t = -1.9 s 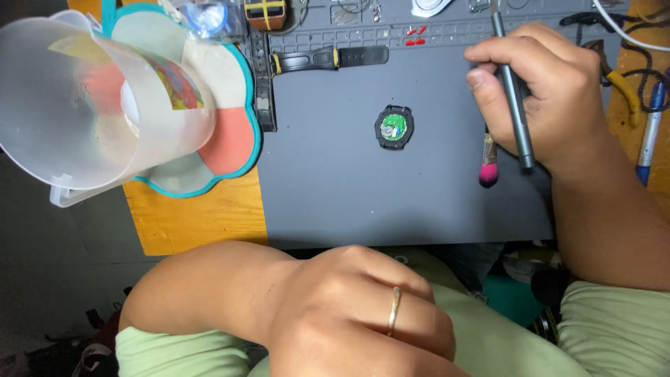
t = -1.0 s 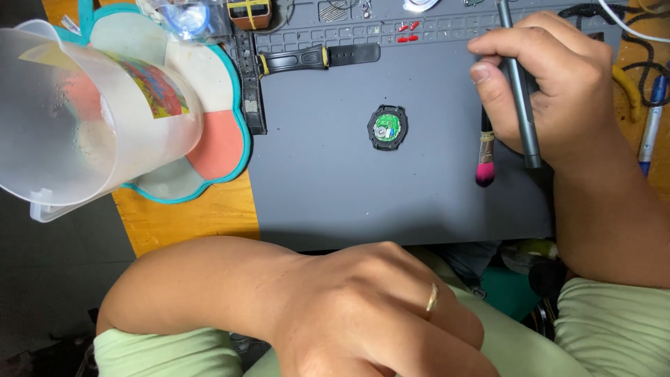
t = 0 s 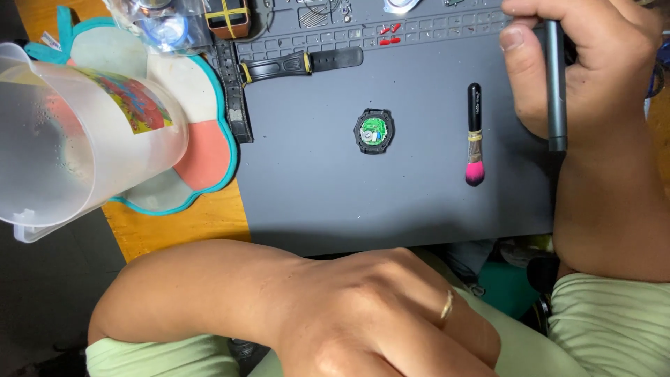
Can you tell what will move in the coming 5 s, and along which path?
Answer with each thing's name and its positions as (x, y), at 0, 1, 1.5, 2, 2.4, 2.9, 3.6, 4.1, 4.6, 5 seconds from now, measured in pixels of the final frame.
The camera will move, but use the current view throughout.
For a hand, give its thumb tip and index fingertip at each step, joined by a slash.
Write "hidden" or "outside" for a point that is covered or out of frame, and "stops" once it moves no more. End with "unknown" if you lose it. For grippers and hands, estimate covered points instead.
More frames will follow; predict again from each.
dark gray precision screwdriver: (554, 54) (502, 46) (493, 60) (482, 75) (474, 87) (435, 102) (426, 104) (530, 77) (505, 85) (481, 91)
black watch case: (374, 131) (374, 131) (374, 131) (374, 131) (391, 126) (390, 129) (390, 131) (396, 125) stops
round metal watch back cover: (401, 2) (401, 2) (401, 2) (413, 63) (424, 114) (394, 123) (390, 128) (450, 81) (453, 68) (434, 84)
left hand: outside (365, 239)/(396, 275) (365, 292)/(390, 325) (371, 157)/(359, 87) (390, 154)/(380, 98) (387, 153)/(378, 97) (388, 152)/(377, 99) (391, 147)/(376, 103) (392, 142)/(376, 99) (391, 136)/(378, 94)
right hand: (511, 27)/(511, 10) (469, 20)/(466, 6) unknown

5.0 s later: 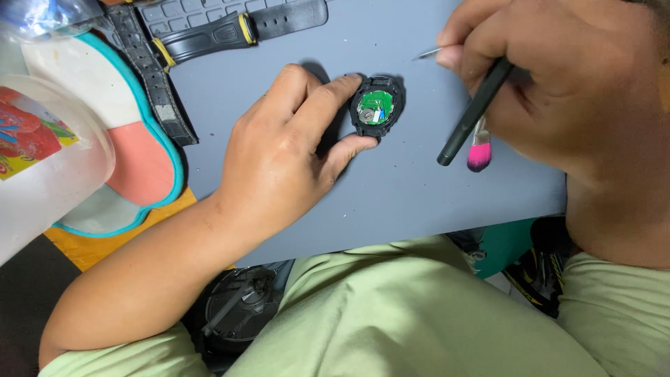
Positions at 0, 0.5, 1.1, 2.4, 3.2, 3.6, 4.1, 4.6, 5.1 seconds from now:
dark gray precision screwdriver: (500, 69) (486, 69) (495, 68) (500, 85) (440, 89) (439, 86) (435, 95) (439, 95) outside
round metal watch back cover: (431, 52) (424, 55) (426, 49) (414, 80) (378, 110) (378, 109) (375, 114) (376, 117) (380, 115)
left hand: (373, 137)/(352, 77) (372, 136)/(350, 77) (373, 137)/(348, 79) (374, 140)/(343, 83) (381, 142)/(352, 84) (380, 141)/(355, 84) (381, 145)/(350, 99) (384, 151)/(354, 94) (367, 141)/(357, 96)
right hand: (438, 38)/(470, 71) (448, 35)/(461, 71) (457, 37)/(477, 77) (432, 65)/(459, 95) (425, 93)/(402, 114) (425, 96)/(398, 112) (428, 105)/(397, 123) (427, 107)/(403, 122) outside

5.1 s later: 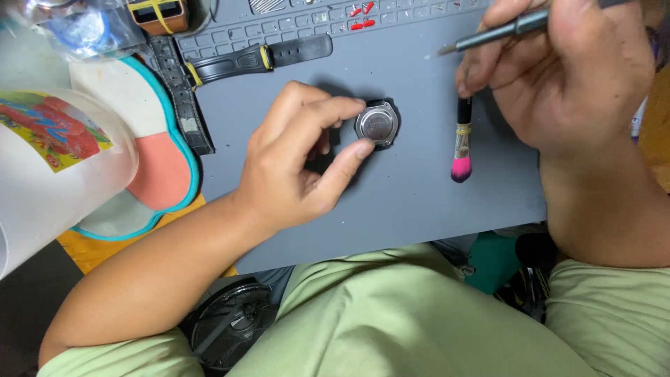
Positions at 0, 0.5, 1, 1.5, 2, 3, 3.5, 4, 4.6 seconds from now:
dark gray precision screwdriver: (544, 18) (531, 56) (516, 97) (500, 142) (492, 148) (501, 139) (518, 153) (512, 164) (501, 171)
tiny silver screw: hidden hidden hidden hidden hidden (359, 116) (395, 124) (397, 128) (394, 134)
left hand: (366, 145)/(358, 108) (359, 154)/(354, 118) (355, 147)/(359, 122) (348, 119)/(362, 124) (343, 115)/(354, 128) (342, 115)/(358, 119) (374, 166)/(380, 129) (356, 153)/(382, 118) (356, 151)/(380, 121)
right hand: (559, 4)/(491, 21) outside unknown

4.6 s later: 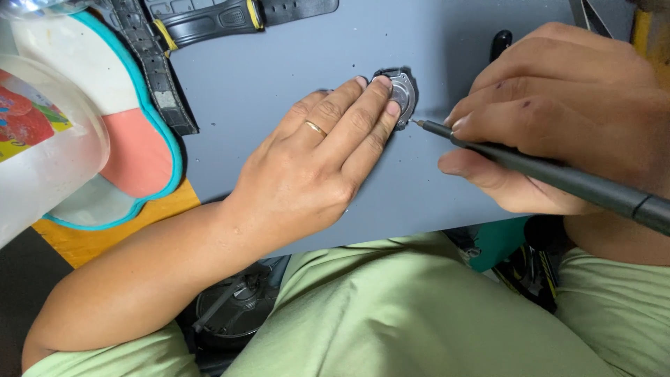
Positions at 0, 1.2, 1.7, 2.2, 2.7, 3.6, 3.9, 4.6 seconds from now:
dark gray precision screwdriver: (550, 174) (518, 174) (544, 156) (580, 104) (558, 147) (529, 163) (527, 163) (484, 176)
black watch case: (394, 98) (381, 91) (385, 89) (391, 95) (388, 96) (389, 96) (389, 95) (380, 114)
round metal watch back cover: (395, 99) (381, 92) (385, 90) (392, 96) (389, 97) (390, 97) (390, 96) (381, 115)
tiny silver screw: (410, 120) (400, 116) (422, 101) (445, 71) (418, 112) (409, 116) (408, 116) hidden
left hand: (362, 141)/(392, 102) (377, 114)/(385, 102) (378, 116)/(390, 103) (378, 124)/(390, 111) (383, 124)/(397, 101) (390, 114)/(393, 102) (391, 116)/(396, 101) (388, 138)/(384, 119)
right hand: (441, 169)/(457, 132) (438, 170)/(446, 132) (466, 161)/(477, 114) (494, 110)/(507, 71) (462, 160)/(466, 108) (431, 166)/(449, 128) (428, 161)/(447, 128) (399, 155)/(463, 150)

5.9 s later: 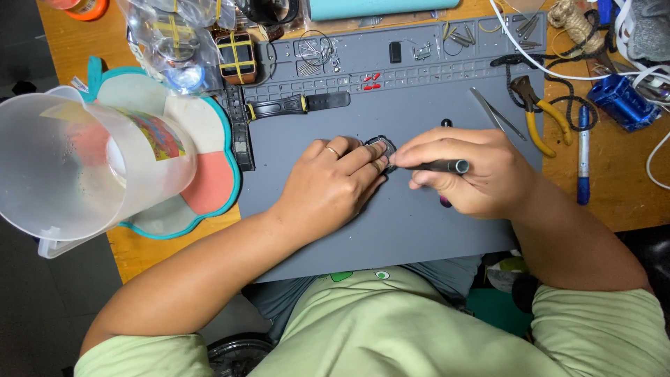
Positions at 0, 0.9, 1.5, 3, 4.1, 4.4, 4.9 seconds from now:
right hand: (415, 170)/(402, 163) (412, 176)/(441, 146) (411, 177)/(423, 162) (416, 176)/(429, 169) (423, 180)/(424, 173) (415, 184)/(424, 171) (420, 185)/(437, 164)

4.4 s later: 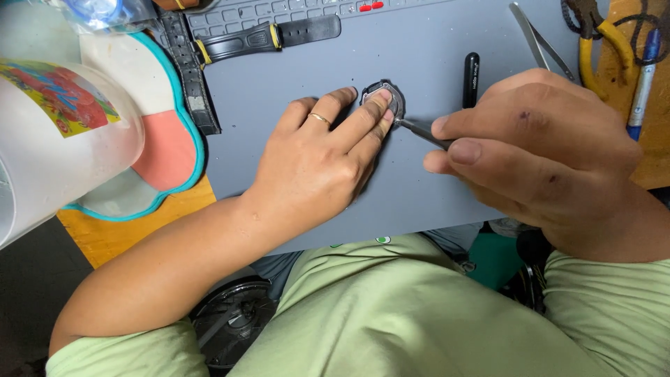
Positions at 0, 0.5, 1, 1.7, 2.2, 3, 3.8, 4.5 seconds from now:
dark gray precision screwdriver: (445, 142) (452, 138) (440, 134) hidden hidden (515, 48) (518, 91) (496, 127)
left hand: (373, 136)/(388, 113) (382, 138)/(389, 113) (386, 143)/(387, 112) (383, 145)/(388, 109) (383, 136)/(386, 102) (354, 90)/(369, 98) (330, 74)/(327, 97) (335, 77)/(363, 83)
right hand: (432, 164)/(451, 151) (438, 161)/(472, 140) (426, 149)/(451, 135) outside/(604, 28) unknown

